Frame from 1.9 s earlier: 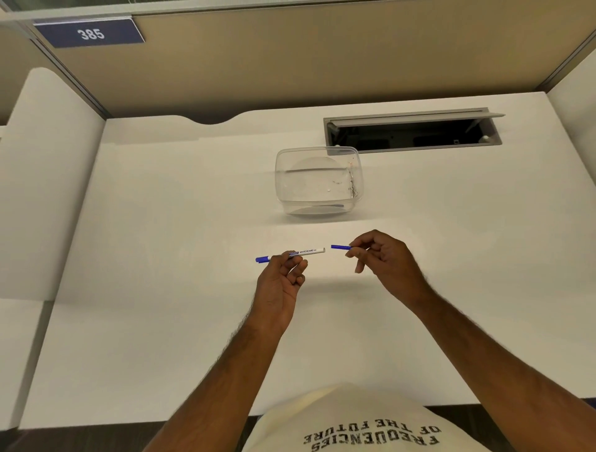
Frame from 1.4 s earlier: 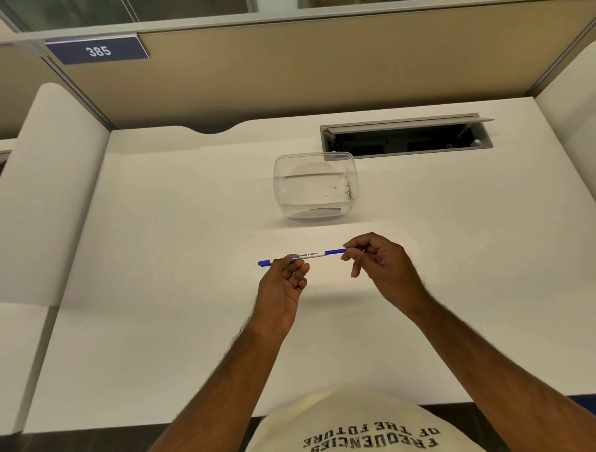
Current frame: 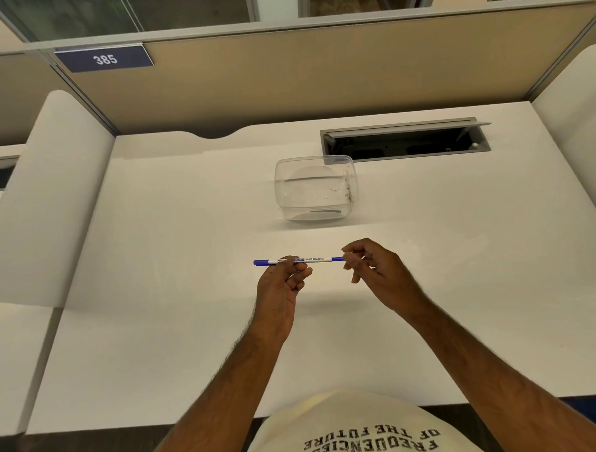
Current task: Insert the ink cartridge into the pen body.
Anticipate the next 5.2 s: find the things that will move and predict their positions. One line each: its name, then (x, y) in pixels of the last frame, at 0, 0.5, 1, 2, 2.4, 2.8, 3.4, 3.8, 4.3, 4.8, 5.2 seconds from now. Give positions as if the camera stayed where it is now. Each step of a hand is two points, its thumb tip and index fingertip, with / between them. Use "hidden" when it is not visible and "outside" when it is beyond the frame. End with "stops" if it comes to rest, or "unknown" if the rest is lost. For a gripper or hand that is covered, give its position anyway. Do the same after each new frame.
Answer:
left hand: (291, 262)/(298, 261) (293, 261)/(299, 260) (294, 262)/(301, 260) (293, 262)/(300, 261) (293, 262)/(301, 260) (293, 261)/(301, 260) (300, 251)/(307, 256) (300, 250)/(307, 253) stops
right hand: (347, 255)/(345, 258) (346, 261)/(348, 264) (345, 257)/(348, 271) (341, 264)/(346, 265) (341, 263)/(344, 272) (341, 263)/(343, 270) (350, 262)/(350, 270) (346, 255)/(352, 272) (347, 251)/(349, 267) (347, 248)/(349, 269) (347, 254)/(355, 271)

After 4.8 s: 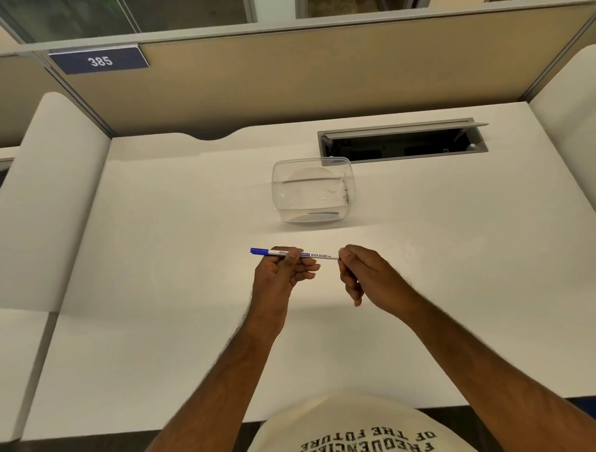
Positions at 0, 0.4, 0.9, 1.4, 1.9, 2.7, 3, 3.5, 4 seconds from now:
left hand: (294, 250)/(303, 252) (294, 250)/(302, 253) (299, 242)/(308, 244) (306, 242)/(313, 245) (302, 247)/(309, 249) (297, 248)/(306, 250) (296, 247)/(306, 249) (297, 250)/(305, 253) (294, 247)/(303, 248)
right hand: (344, 251)/(346, 272) (344, 257)/(352, 275) (355, 252)/(356, 258) (354, 247)/(363, 261) (350, 253)/(359, 269) (343, 252)/(349, 271) (344, 257)/(348, 263) (343, 258)/(348, 271) (343, 254)/(347, 257)

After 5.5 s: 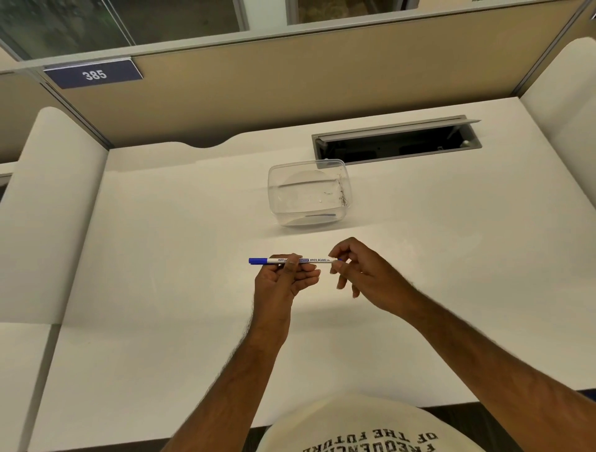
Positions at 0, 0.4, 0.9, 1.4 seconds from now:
white marker pen with blue cap: (293, 261) (309, 269) (320, 279) (323, 280)
left hand: (295, 257)/(304, 259) (284, 266)/(295, 269) (289, 280)/(288, 278) (290, 283)/(291, 283)
right hand: (338, 261)/(334, 261) (351, 270)/(348, 269) (356, 275)/(351, 274) (357, 278)/(356, 277)

